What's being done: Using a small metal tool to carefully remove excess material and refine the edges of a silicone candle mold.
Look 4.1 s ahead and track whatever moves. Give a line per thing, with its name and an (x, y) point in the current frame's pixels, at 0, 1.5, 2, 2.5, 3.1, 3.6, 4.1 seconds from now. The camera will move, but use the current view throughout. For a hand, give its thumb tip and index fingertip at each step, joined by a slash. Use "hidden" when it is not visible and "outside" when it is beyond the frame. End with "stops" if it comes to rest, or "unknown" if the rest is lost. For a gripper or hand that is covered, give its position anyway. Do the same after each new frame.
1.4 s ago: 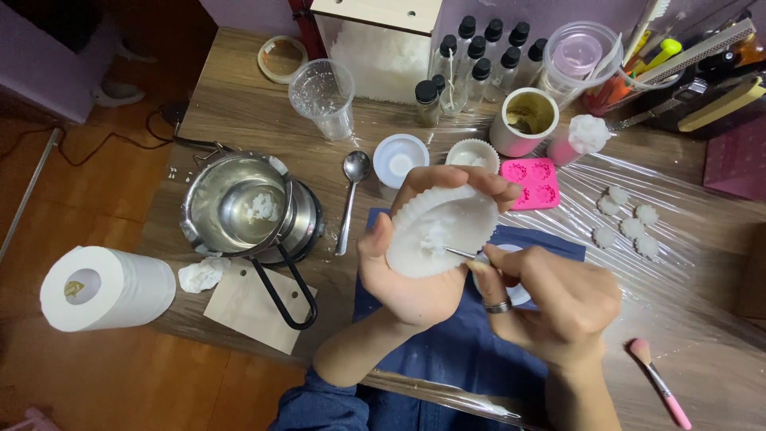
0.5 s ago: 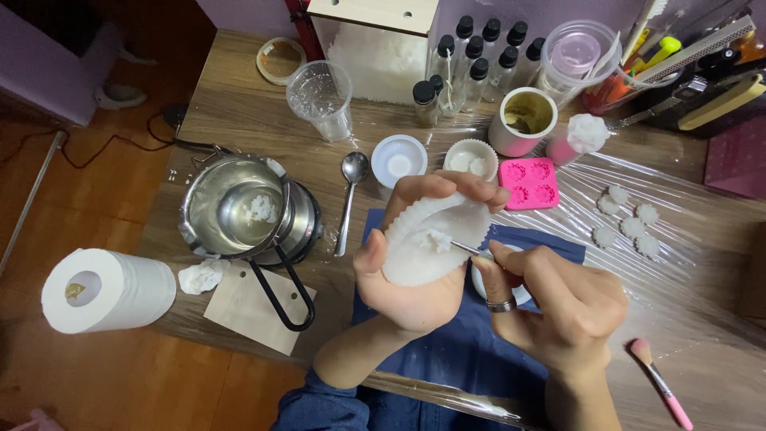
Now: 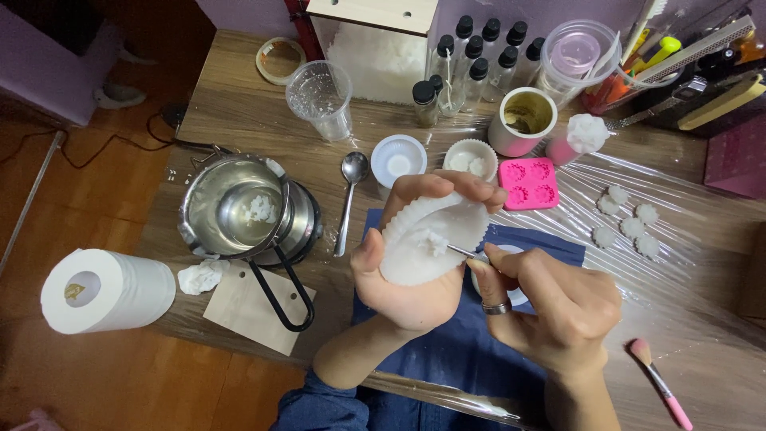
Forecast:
white fluted wax lid: (432, 238) (430, 202) (417, 138) (407, 126) (398, 129) (385, 128) (396, 136)
thin metal sculpting tool: (481, 257) (515, 252) (374, 210) (325, 156) (308, 201) (376, 201) (482, 201)
left hand: (376, 233)/(446, 196) (371, 176)/(446, 141) (376, 125)/(409, 96) (370, 115)/(384, 79) (360, 122)/(381, 78) (332, 117)/(371, 61) (317, 122)/(371, 60)
right hand: (484, 258)/(495, 267) (520, 255)/(518, 261) (377, 223)/(369, 214) (232, 215)/(260, 196) (248, 214)/(230, 211) (278, 208)/(257, 194) (499, 215)/(487, 197)

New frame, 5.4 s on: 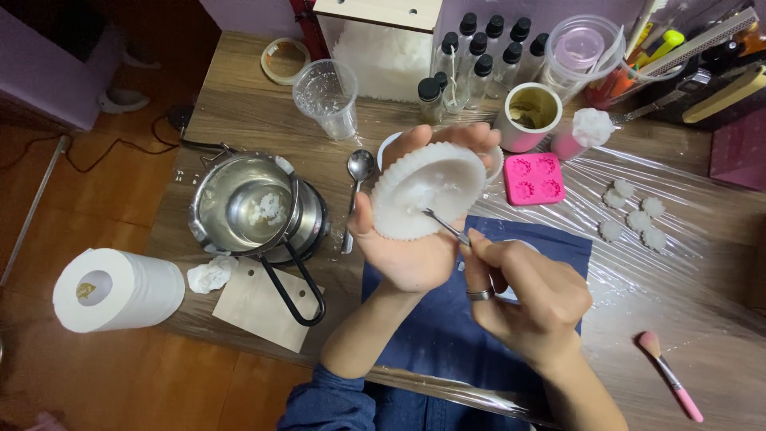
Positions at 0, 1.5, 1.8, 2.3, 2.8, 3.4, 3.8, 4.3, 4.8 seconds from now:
white fluted wax lid: (427, 190) (426, 195) (425, 196) (439, 190) (449, 199) (452, 205) (448, 208) (440, 211) (467, 196)
thin metal sculpting tool: (464, 238) (484, 232) (480, 238) (493, 238) (547, 230) (514, 229) (506, 235) (495, 246) (529, 232)
left hand: (362, 193)/(424, 136) (361, 201)/(427, 134) (356, 204)/(421, 141) (368, 196)/(424, 124) (383, 180)/(460, 141) (393, 189)/(468, 151) (388, 192)/(465, 156) (369, 196)/(444, 158) (401, 174)/(467, 132)
right hand: (475, 244)/(477, 250) (498, 230)/(495, 247) (494, 237)/(494, 248) (505, 241)/(507, 250) (566, 227)/(564, 241) (526, 226)/(528, 240) (521, 230)/(519, 244) (505, 240)/(507, 254) (546, 224)/(544, 239)

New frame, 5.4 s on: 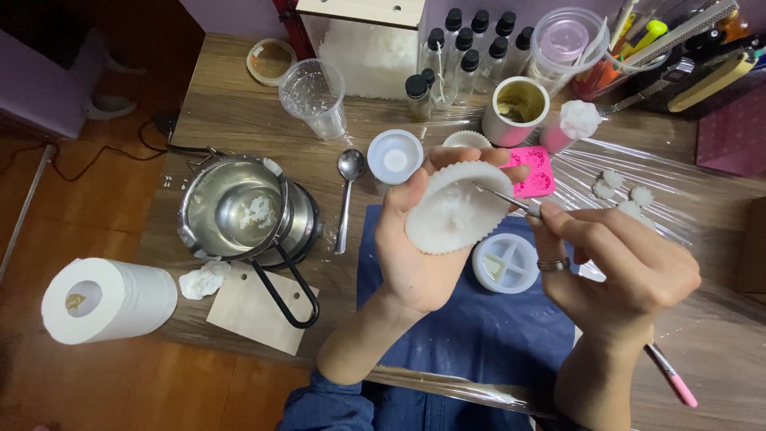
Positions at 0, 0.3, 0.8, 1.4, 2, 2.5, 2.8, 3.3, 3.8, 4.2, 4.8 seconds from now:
white fluted wax lid: (458, 207) (455, 207) (456, 207) (453, 207) (444, 210) (452, 220) (429, 223) (417, 225) (426, 213) (462, 210) (434, 212)
thin metal sculpting tool: (531, 211) (526, 212) (520, 213) (510, 221) (501, 239) (523, 233) (497, 236) (481, 240) (483, 234) (521, 237) (501, 236)
left hand: (420, 175)/(474, 162) (421, 173)/(470, 161) (423, 172)/(470, 162) (418, 173)/(467, 162) (395, 180)/(449, 167) (392, 208)/(458, 176) (366, 220)/(428, 183) (347, 225)/(414, 184) (355, 215)/(421, 169) (424, 211)/(492, 148) (385, 216)/(449, 163)
right hand: (543, 201)/(546, 218) (543, 200)/(543, 225) (539, 205)/(545, 234) (533, 210)/(537, 250) (518, 227)/(525, 254) (549, 223)/(543, 238) (514, 228)/(512, 240) (500, 235)/(500, 248) (490, 237)/(497, 258) (535, 231)/(535, 249) (513, 231)/(517, 247)

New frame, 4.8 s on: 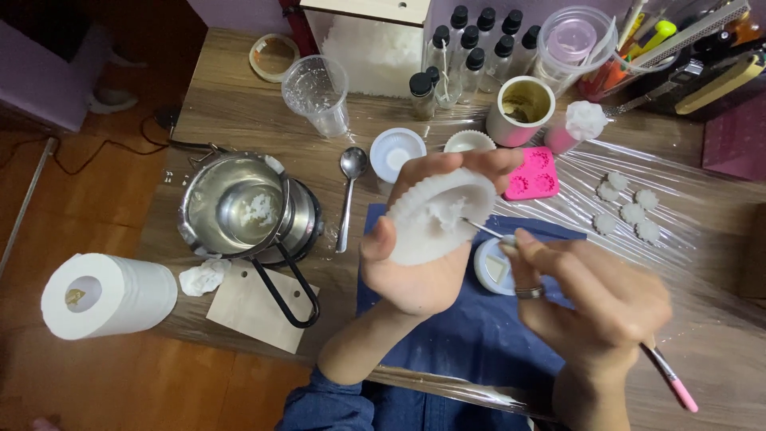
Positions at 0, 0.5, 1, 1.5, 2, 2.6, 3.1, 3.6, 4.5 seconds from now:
white fluted wax lid: (439, 215) (419, 216) (451, 208) (449, 221) (450, 231) (447, 220) (424, 195) (429, 138) (425, 121)
thin metal sculpting tool: (506, 239) (469, 253) (556, 236) (512, 239) (521, 251) (497, 238) (507, 255) (367, 179) (321, 165)
left hand: (389, 219)/(456, 166) (353, 223)/(422, 169) (375, 212)/(455, 140) (401, 217)/(470, 167) (388, 220)/(465, 177) (398, 207)/(467, 166) (357, 170)/(420, 125) (394, 124)/(410, 92) (380, 108)/(413, 74)
right hand: (519, 235)/(522, 251) (485, 253)/(487, 259) (565, 227)/(574, 239) (523, 230)/(521, 236) (534, 247)/(536, 254) (523, 233)/(511, 239) (513, 247)/(520, 255) (305, 213)/(285, 217) (266, 200)/(254, 195)

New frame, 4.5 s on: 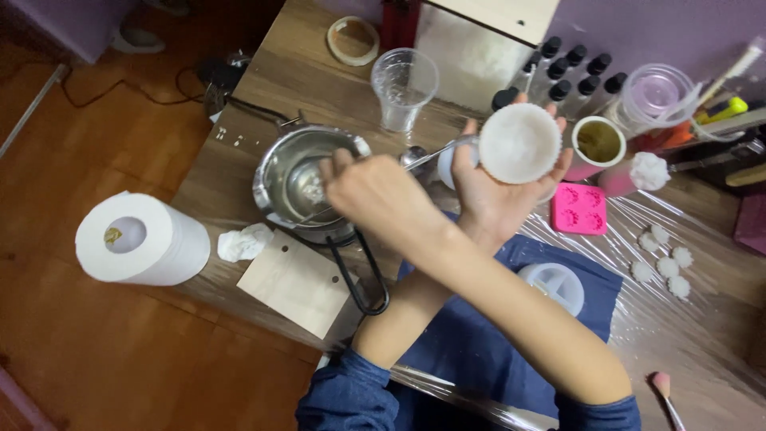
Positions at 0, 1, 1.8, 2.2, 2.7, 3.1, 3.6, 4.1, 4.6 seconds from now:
white fluted wax lid: (519, 142) (631, 178) (683, 262) (691, 317) (660, 289) (678, 261) (667, 263) (669, 271) (653, 268)
thin metal sculpting tool: (416, 163) (683, 328) outside outside outside (742, 296) (738, 297) (723, 292) (709, 288)
left hand: (477, 120)/(520, 95) (614, 193)/(601, 136) (664, 283)/(668, 248) (659, 307)/(686, 321) (711, 311)/(735, 247) (673, 250)/(695, 211) (679, 258)/(714, 215) (690, 271)/(716, 217) (646, 259)/(696, 229)
right hand: (354, 185)/(341, 177) (654, 276)/(676, 330) (705, 284)/(688, 286) (763, 330)/(707, 331) (641, 304)/(686, 348) (711, 285)/(706, 242) (663, 261)/(679, 278) (658, 273)/(666, 283) (647, 265)/(685, 303)

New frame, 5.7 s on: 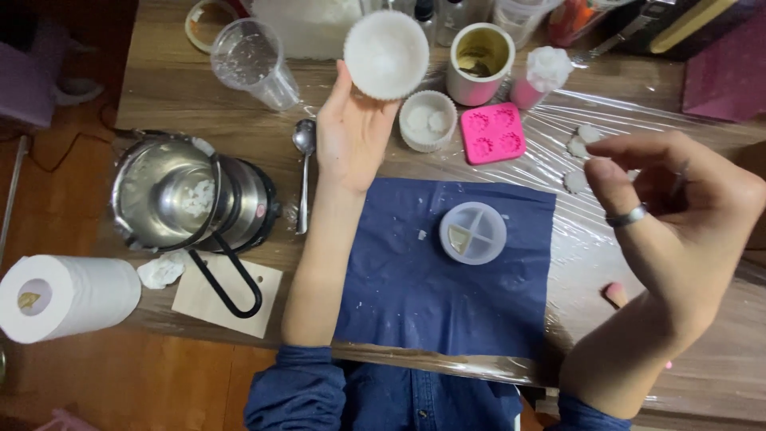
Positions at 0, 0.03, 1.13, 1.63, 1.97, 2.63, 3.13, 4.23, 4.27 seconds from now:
white fluted wax lid: (385, 55) (379, 53) (430, 108) (431, 113) (431, 113) (430, 113) (431, 114) (503, 163) (508, 162)
thin metal sculpting tool: (677, 182) (678, 183) (668, 181) (668, 183) (665, 182) (666, 184) (656, 182) (582, 177) (587, 177)
left hand: (342, 64)/(370, 38) (337, 63)/(363, 35) (447, 127)/(445, 84) (460, 132)/(420, 70) (456, 133)/(413, 67) (445, 130)/(416, 61) (448, 139)/(418, 67) (499, 164)/(480, 70) (496, 160)/(479, 84)
right hand: (597, 154)/(598, 155) (596, 154)/(599, 154) (586, 149)/(591, 157) (585, 149)/(588, 163) (584, 150)/(589, 161) (583, 152)/(589, 159) (576, 151)/(580, 161) (526, 141)/(533, 151) (528, 141)/(537, 151)

